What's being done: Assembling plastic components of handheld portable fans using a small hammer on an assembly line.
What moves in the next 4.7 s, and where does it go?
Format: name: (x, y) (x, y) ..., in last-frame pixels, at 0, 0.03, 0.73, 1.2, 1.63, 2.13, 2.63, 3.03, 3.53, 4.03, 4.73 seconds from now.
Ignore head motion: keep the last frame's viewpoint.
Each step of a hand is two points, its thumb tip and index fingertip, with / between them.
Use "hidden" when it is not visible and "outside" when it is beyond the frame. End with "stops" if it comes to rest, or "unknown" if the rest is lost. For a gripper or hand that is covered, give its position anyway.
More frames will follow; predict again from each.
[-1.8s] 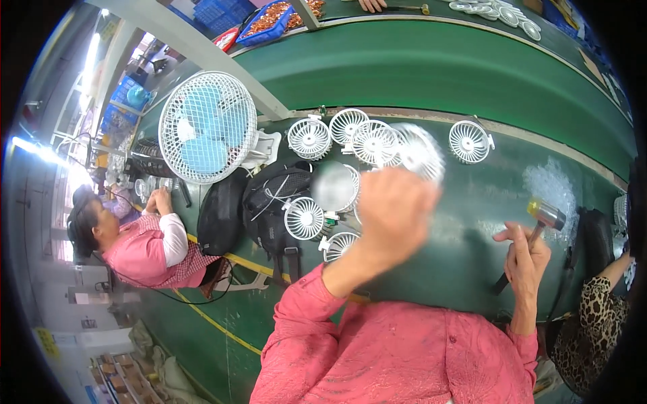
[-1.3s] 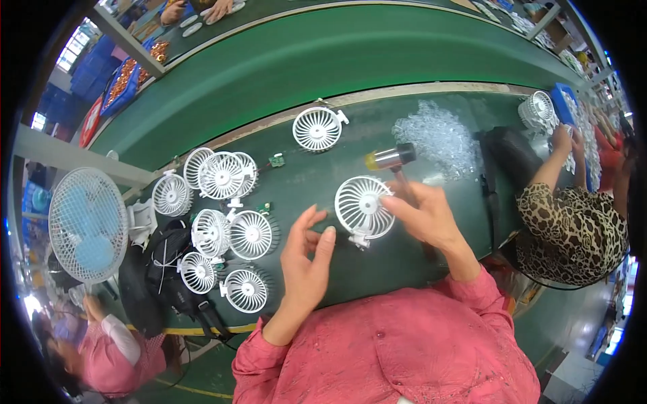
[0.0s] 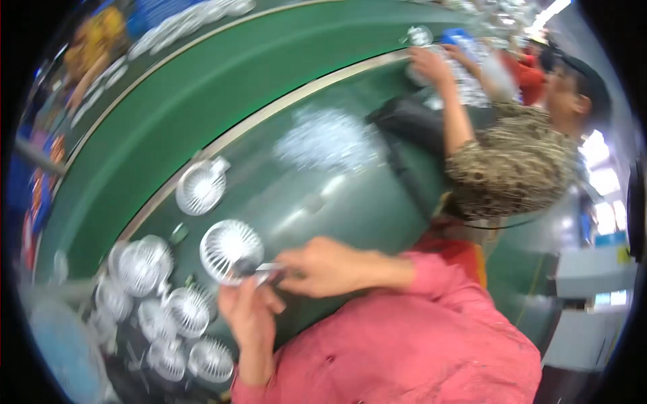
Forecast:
small hammer with yellow and black head: (263, 269) (261, 273) (269, 294) (300, 223) (283, 224) (294, 232) (254, 176) (259, 184) (301, 213) (283, 228) (286, 227)
white round fan housing: (231, 251) (226, 259) (247, 262) (265, 274) (258, 270) (254, 276) (250, 286) (257, 282) (281, 284) (271, 288) (269, 287)
left hand: (241, 285)/(244, 277) (246, 281)/(245, 271) (249, 284)/(263, 280) (266, 296)/(271, 289) (280, 288)/(272, 272) (277, 293)/(269, 278) (255, 305)/(242, 291) (278, 288)/(237, 267) (290, 300)/(257, 269) (289, 301)/(247, 272) (287, 299)/(241, 274)
right hand: (279, 294)/(273, 279) (284, 288)/(278, 273) (285, 296)/(276, 283) (281, 264)/(285, 263) (288, 240)/(294, 231) (304, 240)/(309, 240) (272, 185)/(272, 181) (279, 196)/(277, 191) (295, 236)/(290, 244) (281, 246)/(277, 261) (278, 258)/(277, 254)

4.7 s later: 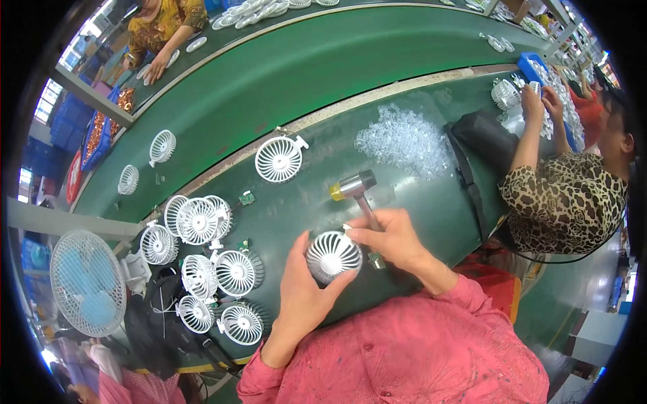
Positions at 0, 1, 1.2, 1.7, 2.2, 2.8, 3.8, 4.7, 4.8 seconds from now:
small hammer with yellow and black head: (364, 205) (439, 224) (453, 221) (428, 191) (355, 226) (365, 211) (386, 187) (357, 235) (353, 233)
white round fan housing: (334, 257) (273, 158) (273, 158) (273, 158) (273, 158) (277, 158) (271, 161) stops
white round fan housing: (128, 180) (128, 180) (128, 180) (142, 147) (321, 235) (367, 219) (354, 213) (308, 212) (308, 214)
left hand: (347, 272)/(310, 239) (189, 152)/(181, 144) (167, 160)/(156, 152) (149, 157)/(144, 166) (328, 251)/(318, 260) (293, 177)/(259, 135) (331, 245)/(331, 231) (317, 236)/(332, 229) (317, 236)/(334, 229)
right hand: (350, 231)/(349, 228) (409, 211)/(395, 208) (426, 205)/(411, 207) (398, 187)/(386, 195) (347, 250)/(338, 227) (363, 235)/(359, 236) (375, 210)/(364, 213) (349, 256)/(345, 242) (350, 264)/(348, 248)

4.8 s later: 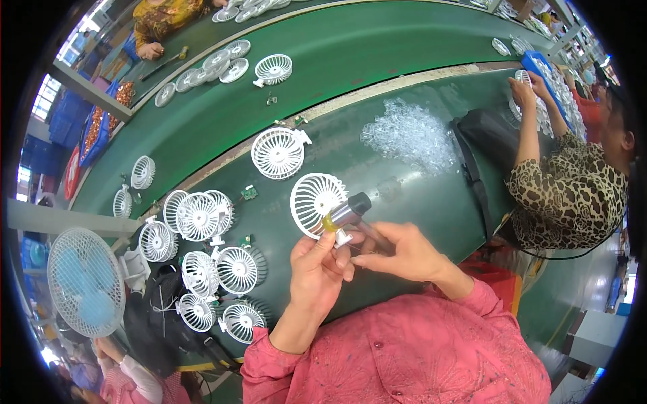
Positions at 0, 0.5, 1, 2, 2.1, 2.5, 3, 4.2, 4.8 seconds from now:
small hammer with yellow and black head: (362, 225) (371, 221) (362, 232) (344, 259) (346, 254) (360, 197) (374, 226) (393, 171) (377, 199)
white round fan housing: (319, 205) (327, 208) (327, 212) (336, 222) (341, 222) (333, 237) (332, 235) (329, 246) (351, 252)
left hand: (326, 228)/(343, 221) (337, 231)/(334, 217) (335, 236)/(342, 229) (333, 233)/(351, 246) (329, 237)/(347, 245) (349, 261)/(347, 243) (346, 259)/(347, 242) (345, 258)/(318, 222) (363, 269)/(339, 225)
right hand: (359, 257)/(356, 241) (379, 244)/(381, 231) (370, 246)/(373, 234) (363, 254)/(352, 243) (359, 248)/(355, 239) (358, 216)/(372, 220) (389, 232)/(385, 214) (382, 195)/(384, 194) (369, 217)/(364, 231)

